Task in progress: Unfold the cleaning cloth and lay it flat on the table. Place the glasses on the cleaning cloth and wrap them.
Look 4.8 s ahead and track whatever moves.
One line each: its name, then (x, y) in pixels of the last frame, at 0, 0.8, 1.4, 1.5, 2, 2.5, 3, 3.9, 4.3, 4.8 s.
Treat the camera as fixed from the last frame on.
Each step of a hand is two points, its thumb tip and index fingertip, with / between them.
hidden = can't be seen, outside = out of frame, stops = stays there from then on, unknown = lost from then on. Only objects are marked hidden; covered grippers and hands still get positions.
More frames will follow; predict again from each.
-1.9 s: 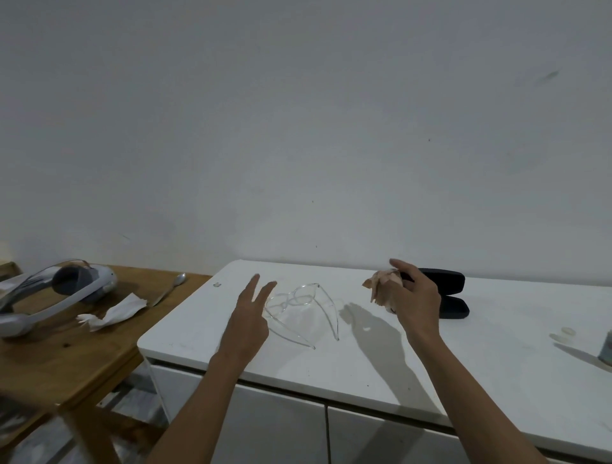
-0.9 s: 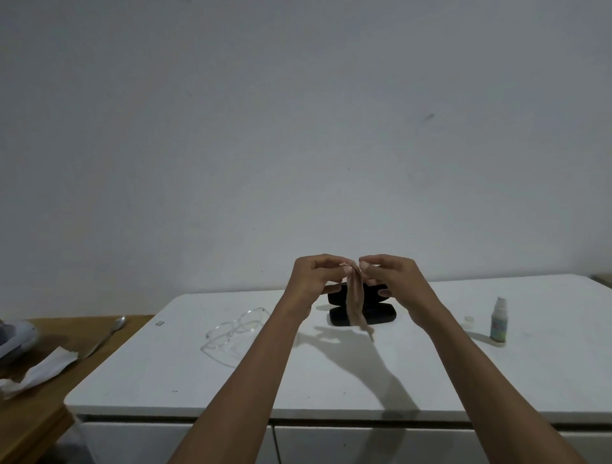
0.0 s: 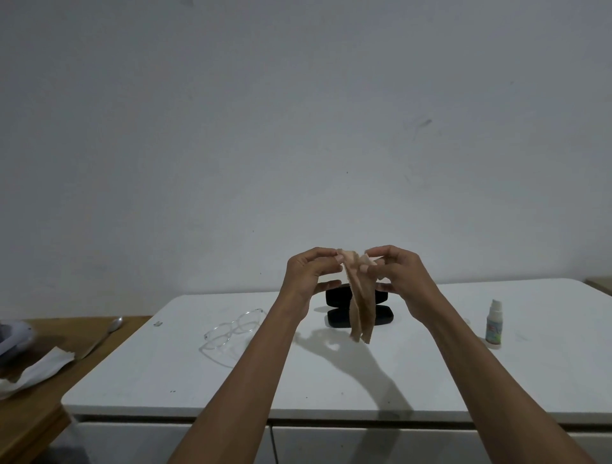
beige cleaning cloth: (361, 297) (352, 305) (353, 326) (358, 348) (361, 371) (361, 371) (358, 368) stops
clear-framed glasses: (234, 329) (234, 329) (234, 329) (234, 329) (234, 329) (234, 329) (234, 329) (232, 331) (252, 330) (346, 348)
left hand: (341, 260)/(341, 258) (323, 274)/(326, 272) (321, 316)/(327, 315) (321, 344)/(327, 346) (340, 359)/(329, 376) (343, 345)/(337, 343) (331, 338)/(330, 329) (211, 345)/(216, 342) (226, 322)/(231, 317) (316, 333)/(317, 329)
right hand: (363, 271)/(363, 259) (375, 281)/(377, 286) (384, 322)/(381, 321) (392, 350)/(384, 349) (388, 356)/(386, 363) (373, 340)/(368, 338) (375, 335)/(370, 327) (283, 332)/(274, 328) (291, 304)/(288, 303) (382, 318)/(380, 318)

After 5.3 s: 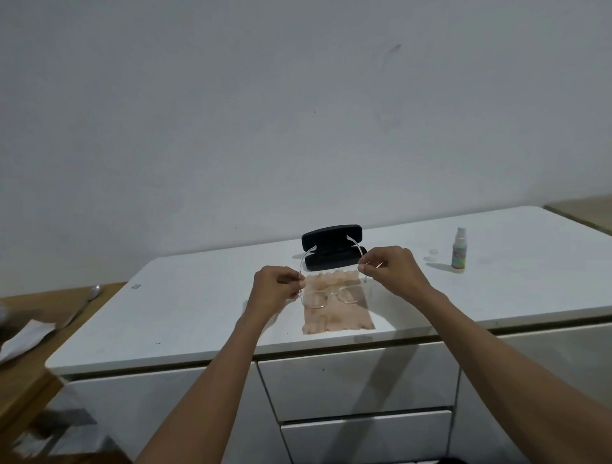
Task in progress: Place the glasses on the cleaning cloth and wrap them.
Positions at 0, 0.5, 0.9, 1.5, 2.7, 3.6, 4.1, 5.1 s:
left hand: (301, 287)/(301, 283) (292, 282)/(300, 278) (309, 280)/(307, 279) (298, 277)/(302, 274) (278, 285)/(291, 280) (306, 331)/(307, 327) (302, 295)/(302, 297) (302, 287)/(303, 279)
right hand: (361, 268)/(360, 269) (373, 267)/(365, 265) (354, 277)/(356, 273) (362, 268)/(352, 267) (359, 261)/(362, 273) (365, 324)/(360, 321) (368, 285)/(364, 289) (358, 274)/(364, 267)

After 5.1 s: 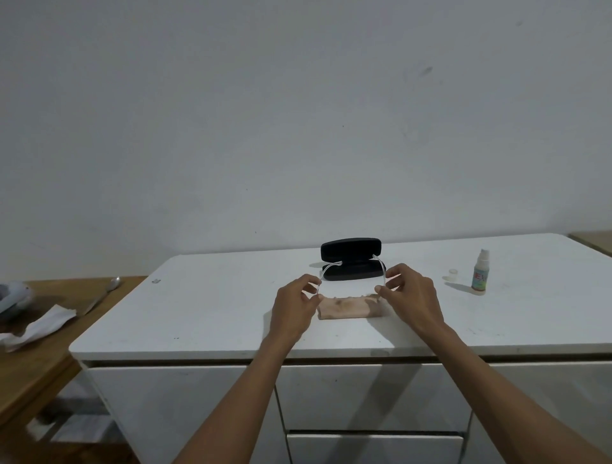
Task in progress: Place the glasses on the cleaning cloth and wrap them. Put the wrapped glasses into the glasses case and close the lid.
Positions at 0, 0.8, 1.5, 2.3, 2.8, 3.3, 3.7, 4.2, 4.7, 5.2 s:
beige cleaning cloth: (349, 307) (349, 307) (349, 309) (348, 289) (351, 263) stops
clear-framed glasses: (351, 297) (349, 295) (348, 297) (348, 278) (351, 254) (349, 259) stops
left hand: (321, 295)/(322, 288) (319, 303)/(331, 297) (335, 311)/(335, 295) (336, 299)/(336, 276) (340, 270)/(340, 252) (334, 265)/(338, 255) (335, 265)/(336, 257) (333, 273)/(335, 274) (330, 271)/(330, 273) (330, 269)/(330, 270)
right hand: (377, 287)/(384, 280) (368, 286)/(364, 283) (365, 306)/(362, 293) (364, 296)/(360, 275) (364, 271)/(361, 252) (366, 270)/(361, 257) (367, 269)/(364, 258) (375, 272)/(370, 275) (374, 271)/(373, 271) (376, 266)/(378, 269)

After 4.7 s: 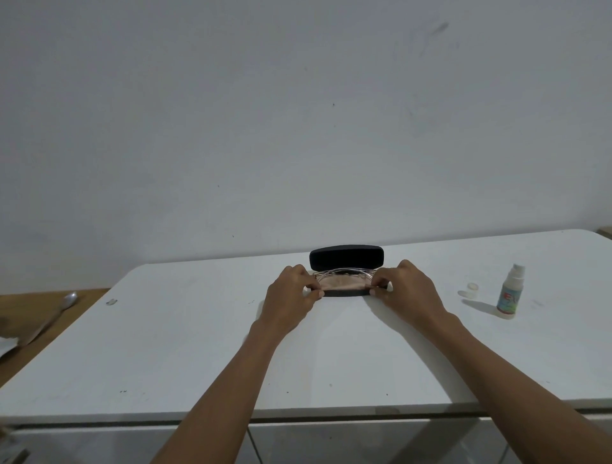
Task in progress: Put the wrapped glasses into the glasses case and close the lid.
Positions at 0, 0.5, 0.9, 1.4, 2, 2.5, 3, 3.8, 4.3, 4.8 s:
black glasses case: (346, 269) (346, 269) (346, 269) (346, 269) (346, 269) (348, 271) (346, 281) (342, 259) (337, 250) (339, 250)
left hand: (321, 289)/(321, 291) (321, 287)/(321, 287) (319, 289)/(321, 289) (320, 291)/(318, 293) (312, 266)/(309, 270) (326, 248)/(327, 255) (317, 287)/(325, 274) (325, 270)/(323, 252) (321, 261)/(318, 245) (368, 264)/(365, 249)
right hand: (374, 287)/(373, 287) (377, 281)/(379, 284) (380, 286)/(374, 283) (384, 286)/(374, 286) (378, 250)/(379, 244) (362, 245)/(362, 250) (369, 288)/(366, 276) (363, 266)/(359, 250) (358, 257)/(354, 242) (397, 237)/(392, 222)

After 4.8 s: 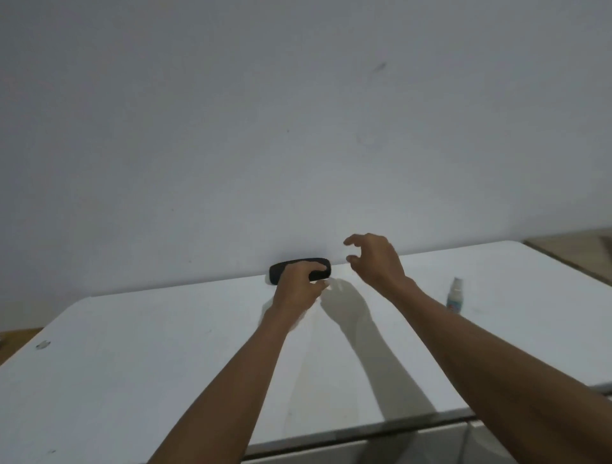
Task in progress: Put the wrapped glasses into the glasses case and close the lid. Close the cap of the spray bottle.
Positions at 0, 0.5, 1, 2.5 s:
small spray bottle: (455, 297) (455, 297) (450, 297) (400, 283)
clear bottle cap: (422, 303) (422, 303) (426, 296) (401, 265)
left hand: (326, 284)/(323, 269) (428, 311)/(425, 284) (428, 306)/(432, 290) (337, 299)/(311, 293)
right hand: (352, 256)/(347, 241) (451, 292)/(471, 270) (447, 307)/(449, 293) (398, 289)/(398, 279)

